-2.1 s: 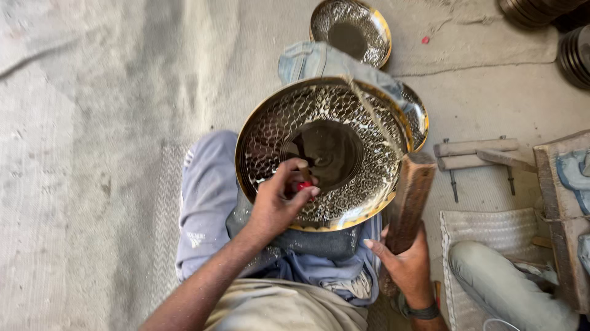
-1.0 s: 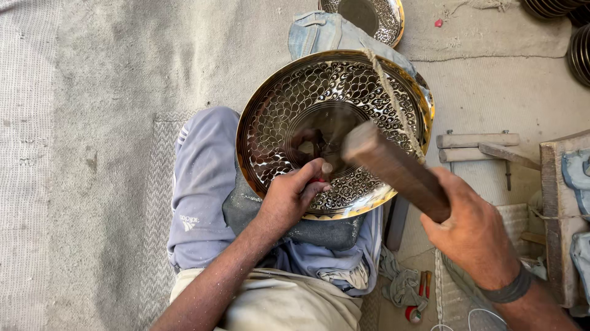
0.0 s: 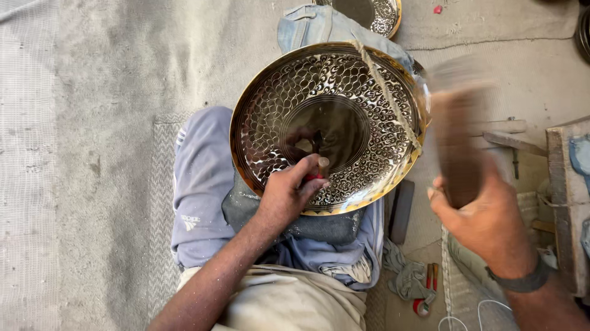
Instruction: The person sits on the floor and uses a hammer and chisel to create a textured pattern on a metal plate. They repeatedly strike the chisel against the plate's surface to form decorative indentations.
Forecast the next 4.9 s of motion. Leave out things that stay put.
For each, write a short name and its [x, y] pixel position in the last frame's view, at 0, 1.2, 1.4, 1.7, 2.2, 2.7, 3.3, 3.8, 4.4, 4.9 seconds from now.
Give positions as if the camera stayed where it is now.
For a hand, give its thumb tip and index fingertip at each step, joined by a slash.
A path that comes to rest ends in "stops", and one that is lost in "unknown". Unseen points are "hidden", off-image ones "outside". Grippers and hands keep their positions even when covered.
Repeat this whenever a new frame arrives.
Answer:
wooden stick mallet: [461, 165] [423, 203] [421, 215] [436, 211] [425, 215] [455, 218] [442, 241] [394, 241] [410, 242] [390, 238]
small chisel with red band: [319, 169] [342, 177] [341, 179] [342, 180] [343, 181] [342, 184] [342, 192] stops
left hand: [326, 186]/[321, 161] [337, 195]/[348, 168] [337, 195]/[349, 166] [338, 195]/[351, 167] [337, 194]/[352, 166] [335, 195]/[352, 170] [332, 204]/[356, 181] stops
right hand: [429, 187]/[445, 155] [425, 230]/[437, 189] [425, 236]/[432, 198] [420, 231]/[447, 196] [429, 240]/[443, 202] [421, 230]/[446, 213] [402, 247]/[429, 222] [395, 263]/[409, 233] [397, 247]/[419, 223] [390, 260]/[408, 234]

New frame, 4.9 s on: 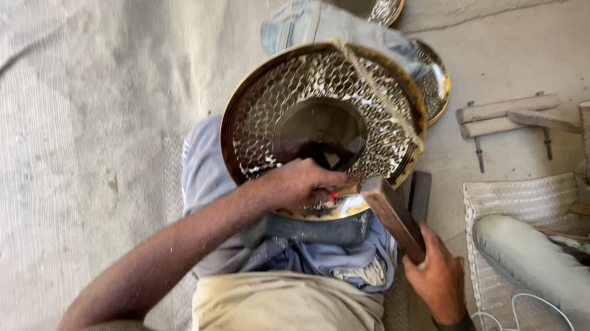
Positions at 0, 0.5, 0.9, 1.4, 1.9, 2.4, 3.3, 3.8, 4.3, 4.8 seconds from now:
wooden stick mallet: [404, 232] [398, 244] [429, 245] [432, 241] [405, 238] [397, 239] [399, 204] [390, 169] [386, 172] [386, 173]
small chisel with red band: [341, 193] [339, 196] [337, 198] [338, 198] [338, 199] [336, 199] [293, 173] stops
left hand: [331, 203]/[357, 180] [332, 205]/[356, 185] [327, 209]/[350, 191] [329, 207]/[354, 191] [329, 207]/[354, 192] [325, 209]/[350, 194] [304, 181]/[293, 166] [306, 182]/[297, 168] [304, 183]/[296, 163] [304, 184]/[297, 162]
right hand: [407, 255]/[422, 226] [391, 265]/[406, 239] [402, 254]/[423, 240] [403, 250]/[426, 230] [398, 256]/[422, 229] [396, 260]/[414, 230] [404, 227]/[413, 185] [410, 197]/[387, 143] [404, 203]/[396, 142] [406, 201]/[391, 145]

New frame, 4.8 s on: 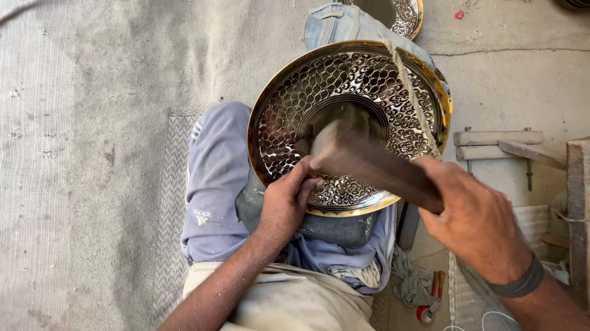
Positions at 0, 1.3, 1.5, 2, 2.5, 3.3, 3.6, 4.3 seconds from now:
wooden stick mallet: [406, 182] [416, 183] [420, 187] [410, 179] [415, 182] [424, 204] [438, 199] [431, 214]
small chisel with red band: [313, 171] [308, 181] [308, 181] [311, 173] [311, 174] [339, 175] stops
left hand: [318, 181]/[316, 159] [321, 183]/[312, 171] [322, 184]/[312, 163] [321, 184]/[314, 166] [321, 183]/[312, 162] [336, 192]/[346, 164] stops
right hand: [419, 210]/[417, 157] [433, 206]/[413, 153] [445, 199]/[415, 161] [431, 210]/[429, 153] [429, 207]/[421, 156] [417, 228]/[434, 191] [421, 227]/[442, 190] [419, 232]/[446, 199]

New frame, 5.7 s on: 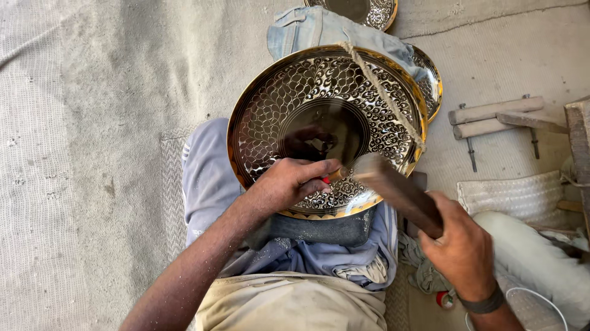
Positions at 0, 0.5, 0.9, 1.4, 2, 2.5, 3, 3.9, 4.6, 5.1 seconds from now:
wooden stick mallet: [417, 208] [413, 213] [435, 207] [455, 193] [415, 204] [439, 199] [420, 196] [400, 180] [406, 174] [397, 172]
small chisel with red band: [333, 177] [332, 176] [307, 164] [327, 172] [327, 174] [327, 173] [328, 171] [304, 170] stops
left hand: [327, 188]/[338, 163] [327, 189]/[338, 163] [317, 177]/[315, 153] [322, 186]/[336, 161] [319, 186]/[339, 162] [317, 185]/[339, 161] [323, 184]/[338, 160] [307, 183]/[303, 156] [305, 183]/[303, 158] [301, 182]/[300, 158]
right hand: [421, 230]/[432, 191] [423, 234]/[429, 196] [399, 232]/[427, 198] [412, 212]/[433, 191] [411, 223]/[428, 188] [420, 214]/[443, 184] [419, 216]/[434, 186] [422, 197]/[411, 159] [411, 202]/[422, 154] [415, 201]/[419, 158]

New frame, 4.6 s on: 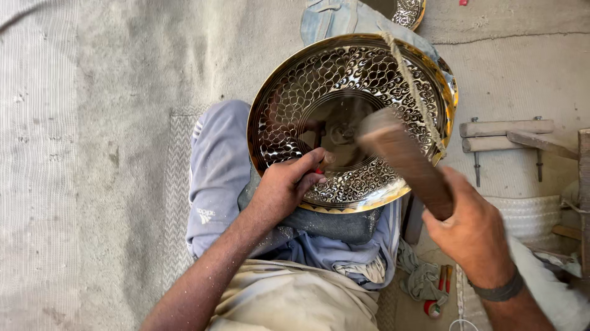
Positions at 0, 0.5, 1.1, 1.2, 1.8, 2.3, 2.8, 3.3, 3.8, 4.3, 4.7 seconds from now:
wooden stick mallet: [424, 182] [416, 179] [433, 145] [427, 170] [410, 175] [426, 179] [414, 180] [413, 222] [418, 217] [425, 222] [431, 222]
small chisel with red band: [323, 165] [321, 164] [303, 167] [303, 169] [304, 173] [305, 174] [293, 167] [364, 164] [368, 173] stops
left hand: [321, 178]/[324, 153] [318, 177]/[321, 153] [313, 180]/[303, 159] [314, 179]/[302, 156] [313, 179]/[304, 159] [314, 179]/[307, 158] [303, 169]/[301, 158] [357, 175]/[379, 157] [358, 185]/[381, 161] [359, 183]/[380, 161] [360, 183]/[386, 163]
right hand: [425, 210]/[444, 164] [429, 210]/[441, 167] [408, 181]/[422, 145] [435, 185]/[412, 143] [422, 196]/[413, 145] [448, 193]/[425, 149] [434, 211]/[438, 165] [394, 242]/[425, 224] [420, 233]/[449, 213] [419, 244]/[445, 217] [417, 242]/[446, 219]

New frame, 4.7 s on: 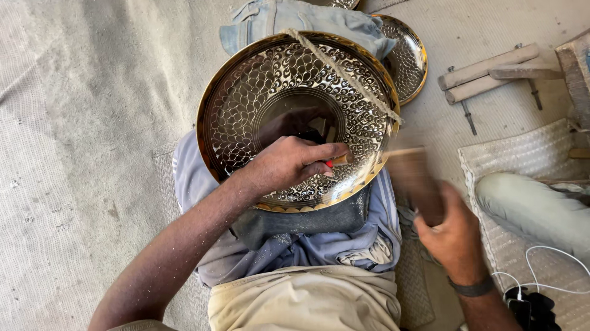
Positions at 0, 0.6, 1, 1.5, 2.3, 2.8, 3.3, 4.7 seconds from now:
wooden stick mallet: [422, 191] [426, 191] [458, 190] [423, 192] [448, 187] [438, 181] [417, 182] [402, 180]
small chisel with red band: [336, 161] [334, 160] [331, 163] [332, 165] [327, 162] [320, 165] stops
left hand: [330, 176]/[348, 149] [328, 174]/[343, 148] [327, 179]/[341, 150] [326, 178]/[344, 151] [321, 173]/[338, 147] [315, 180]/[326, 151] [318, 182]/[329, 152] [312, 181]/[324, 155]
right hand: [415, 215]/[436, 183] [416, 215]/[436, 183] [414, 209]/[433, 178] [412, 209]/[431, 181] [417, 208]/[437, 185] [405, 208]/[421, 175] [405, 203]/[421, 175] [404, 201]/[420, 168]

